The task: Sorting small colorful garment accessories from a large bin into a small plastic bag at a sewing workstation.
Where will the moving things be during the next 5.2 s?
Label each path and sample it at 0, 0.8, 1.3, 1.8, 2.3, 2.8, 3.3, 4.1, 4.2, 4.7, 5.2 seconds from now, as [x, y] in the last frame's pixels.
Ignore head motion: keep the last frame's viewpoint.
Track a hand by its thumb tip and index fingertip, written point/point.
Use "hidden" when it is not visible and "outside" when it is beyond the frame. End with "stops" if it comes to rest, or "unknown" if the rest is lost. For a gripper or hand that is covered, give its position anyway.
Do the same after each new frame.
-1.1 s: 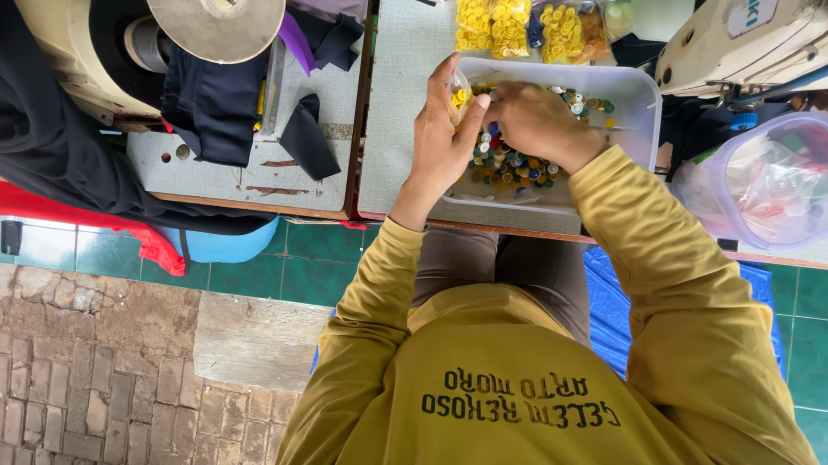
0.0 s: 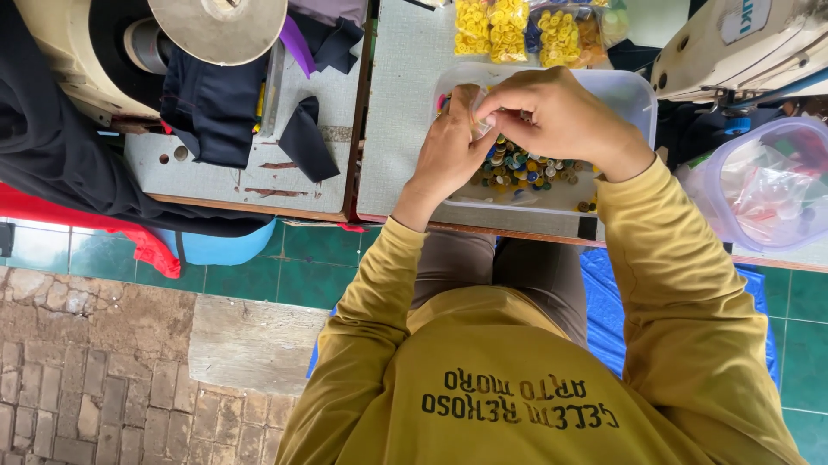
left hand: [501, 121]/[482, 97] [504, 130]/[493, 95] [494, 119]/[483, 88] [490, 118]/[482, 91] [488, 117]/[477, 88] [485, 123]/[482, 94] stops
right hand: [490, 113]/[477, 119] [494, 105]/[485, 101] [495, 121]/[500, 109] [494, 121]/[489, 113] [493, 120]/[487, 116] [498, 99]/[499, 95] [510, 132]/[501, 146] [505, 127]/[511, 125] [507, 125]/[511, 120] [503, 121]/[502, 123] [509, 115]/[503, 119]

